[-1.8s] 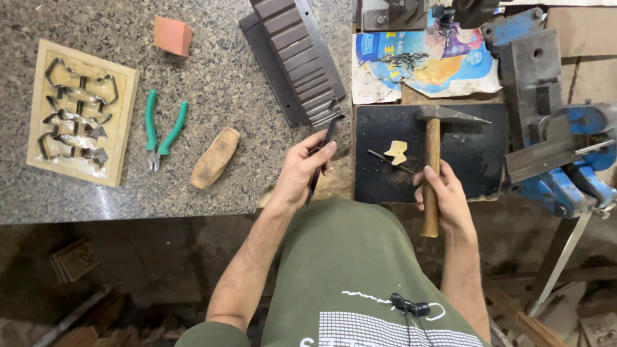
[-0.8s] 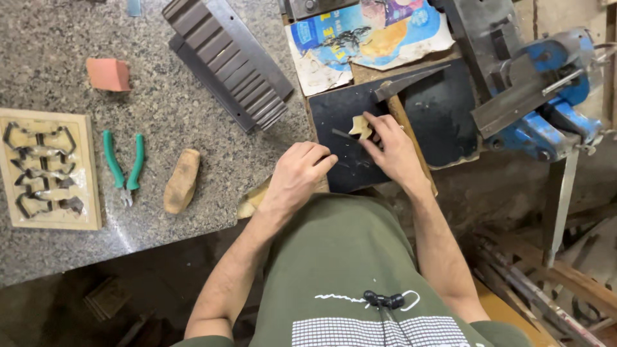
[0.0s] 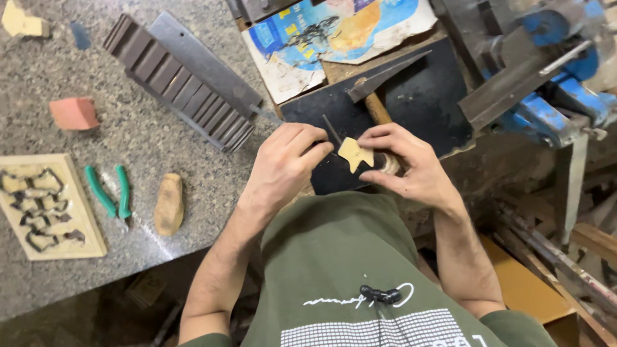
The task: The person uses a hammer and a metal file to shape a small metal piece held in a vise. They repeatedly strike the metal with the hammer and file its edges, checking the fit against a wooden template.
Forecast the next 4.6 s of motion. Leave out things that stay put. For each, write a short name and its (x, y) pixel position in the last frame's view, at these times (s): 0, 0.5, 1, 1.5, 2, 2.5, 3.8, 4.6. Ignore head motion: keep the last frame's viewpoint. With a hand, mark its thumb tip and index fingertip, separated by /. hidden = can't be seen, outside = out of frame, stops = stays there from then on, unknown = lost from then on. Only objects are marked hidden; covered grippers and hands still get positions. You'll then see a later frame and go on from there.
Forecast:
bent blue steel strip: (301, 135) (284, 147) (285, 160) (292, 163) (298, 158) (294, 170) (296, 178) (295, 211)
small pale wooden template: (355, 154) (342, 166) (351, 171) (358, 184) (374, 192) (372, 202) (376, 203) (374, 222)
left hand: (314, 158)/(326, 145) (306, 176)/(316, 162) (307, 185)/(321, 172) (308, 194)/(327, 181) (336, 208)/(323, 166) (349, 212)/(342, 182) (332, 229)/(324, 225) (334, 227)/(367, 202)
right hand: (366, 177)/(364, 146) (355, 181)/(357, 168) (353, 187)/(370, 162) (352, 203)/(368, 175) (367, 212)/(391, 183) (370, 217)/(389, 190) (369, 218)/(390, 191) (375, 229)/(386, 203)

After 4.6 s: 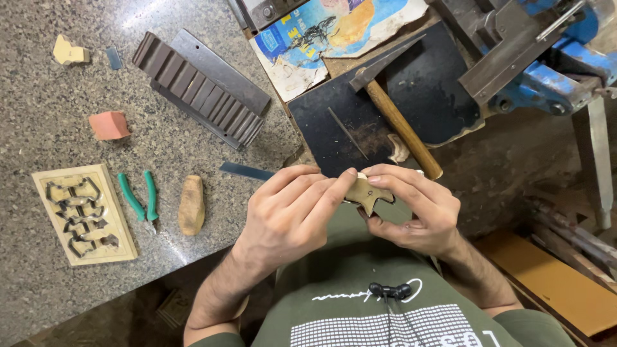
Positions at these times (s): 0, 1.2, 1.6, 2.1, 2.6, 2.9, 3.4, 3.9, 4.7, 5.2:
bent blue steel strip: (289, 181) (292, 186) (288, 183) (321, 148) (455, 57) outside outside outside outside (477, 80)
small pale wooden template: (367, 193) (363, 190) (356, 178) (355, 122) (399, 125) (427, 127) stops
long steel bender lever: (602, 159) (602, 159) (602, 159) (602, 159) outside (595, 166) (598, 172) (580, 173) (586, 177) outside
left hand: (325, 195)/(352, 164) (320, 193)/(329, 176) (322, 190)/(329, 174) (322, 161)/(315, 135) (445, 78)/(455, 43) (503, 7)/outside outside outside outside (480, 80)/(477, 66)
right hand: (372, 204)/(376, 172) (367, 201)/(369, 171) (368, 197)/(365, 164) (359, 125)/(360, 110) (590, 184)/outside (596, 197)/(614, 200) (598, 211)/(610, 213) (610, 206)/outside (605, 212)/(615, 210) outside

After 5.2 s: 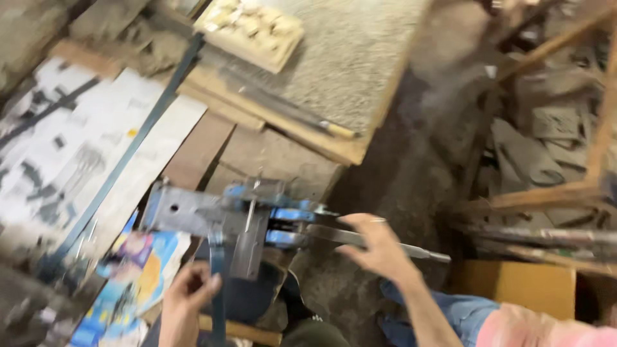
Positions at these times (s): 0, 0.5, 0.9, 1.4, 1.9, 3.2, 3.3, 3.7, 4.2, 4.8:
bent blue steel strip: (218, 284) outside outside outside outside outside outside outside outside outside
left hand: (218, 284)/(212, 277) outside outside outside outside outside outside outside outside outside
right hand: (344, 253)/(347, 224) outside outside outside outside/(164, 344) outside outside outside outside outside

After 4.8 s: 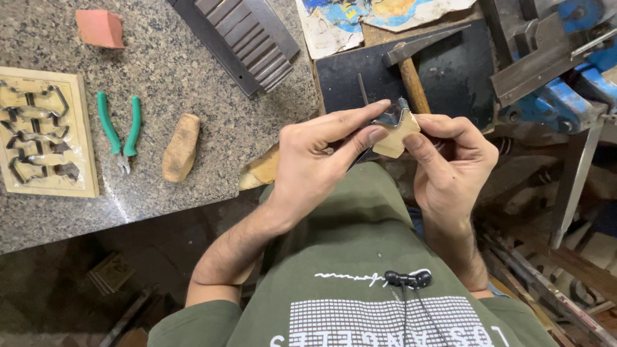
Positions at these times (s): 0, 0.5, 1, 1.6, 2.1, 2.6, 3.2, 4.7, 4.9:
bent blue steel strip: (359, 158) (361, 156) (353, 168) (355, 168) (358, 171) (336, 142) (298, 110) (274, 161) (286, 164)
small pale wooden template: (395, 135) (393, 132) (390, 130) (392, 128) (394, 131) (392, 111) (344, 102) stops
wooden-handled hammer: (414, 89) (414, 89) (414, 89) (414, 89) (414, 89) (414, 89) (413, 83) (398, 91) (398, 91)
grooved steel forming block: (238, 35) (238, 35) (238, 35) (238, 35) (238, 35) (238, 35) (238, 35) (243, 70) (243, 78)
left hand: (378, 133)/(382, 101) (372, 137)/(384, 101) (362, 140)/(381, 98) (365, 149)/(382, 100) (370, 159)/(386, 105) (351, 133)/(342, 88) (306, 113)/(300, 85) (273, 151)/(274, 144) (284, 152)/(286, 146)
right hand: (412, 138)/(422, 128) (408, 126)/(420, 118) (403, 126)/(415, 118) (405, 127)/(417, 117) (407, 132)/(420, 120) (408, 114)/(411, 103) (404, 107)/(413, 95) (306, 119)/(315, 84) (372, 117)/(382, 97)

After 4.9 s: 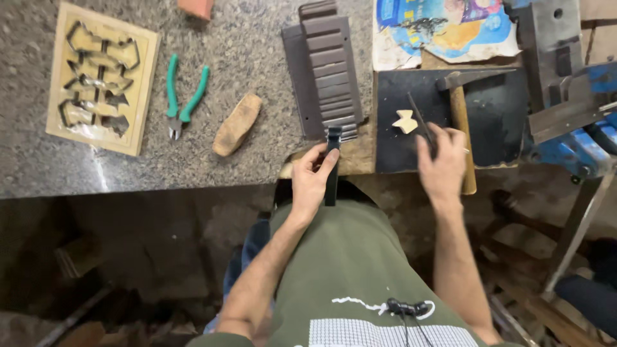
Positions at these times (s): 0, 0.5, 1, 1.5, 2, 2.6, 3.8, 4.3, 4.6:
bent blue steel strip: (333, 166) (334, 154) (341, 154) (343, 151) (343, 152) (344, 153) (314, 187) (321, 139) (320, 131)
wooden-handled hammer: (461, 120) (456, 109) (403, 178) (385, 187) (368, 179) (369, 205) (460, 107) stops
left hand: (336, 153)/(335, 149) (334, 138)/(333, 138) (340, 140)/(338, 140) (341, 140)/(339, 140) (342, 144)/(340, 145) (341, 143)/(342, 143) (323, 163)/(330, 166) (332, 160)/(344, 151) (341, 146)/(344, 137)
right hand: (419, 138)/(431, 122) (445, 132)/(461, 120) (398, 210)/(418, 185) (370, 213)/(395, 196) (363, 215)/(388, 199) (358, 219)/(383, 205) (416, 168)/(427, 140) (370, 177)/(375, 163) (389, 152)/(398, 134)

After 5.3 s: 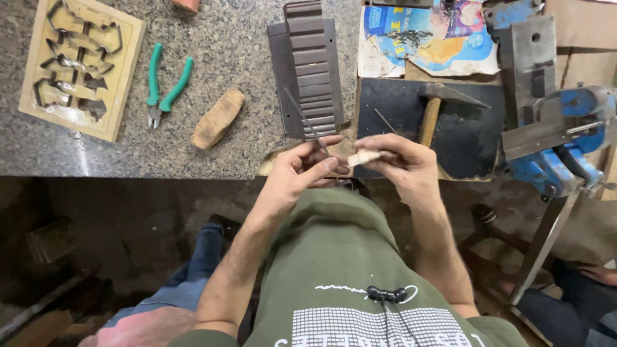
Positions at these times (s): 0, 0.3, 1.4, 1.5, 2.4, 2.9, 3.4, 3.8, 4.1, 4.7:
bent blue steel strip: (314, 135) (327, 166) (329, 130) (332, 143) (336, 141) (339, 138) (343, 115) (346, 149) (325, 154) (330, 179)
small pale wooden template: (363, 157) (357, 170) (356, 173) (355, 175) (350, 176) (360, 172) (376, 174) (380, 183) (380, 198) (382, 208)
left hand: (331, 161)/(339, 139) (334, 167)/(344, 140) (346, 167)/(346, 132) (346, 168)/(346, 133) (342, 161)/(346, 140) (350, 158)/(349, 133) (350, 153)/(352, 123) (343, 168)/(366, 156) (342, 192)/(366, 179) (336, 212)/(370, 199)
right hand: (371, 162)/(369, 144) (369, 181)/(366, 178) (363, 189)/(365, 158) (365, 190)/(368, 161) (361, 189)/(363, 161) (349, 197)/(373, 155) (356, 184)/(389, 154) (362, 195)/(390, 163) (369, 206)/(387, 174) (374, 216)/(386, 186)

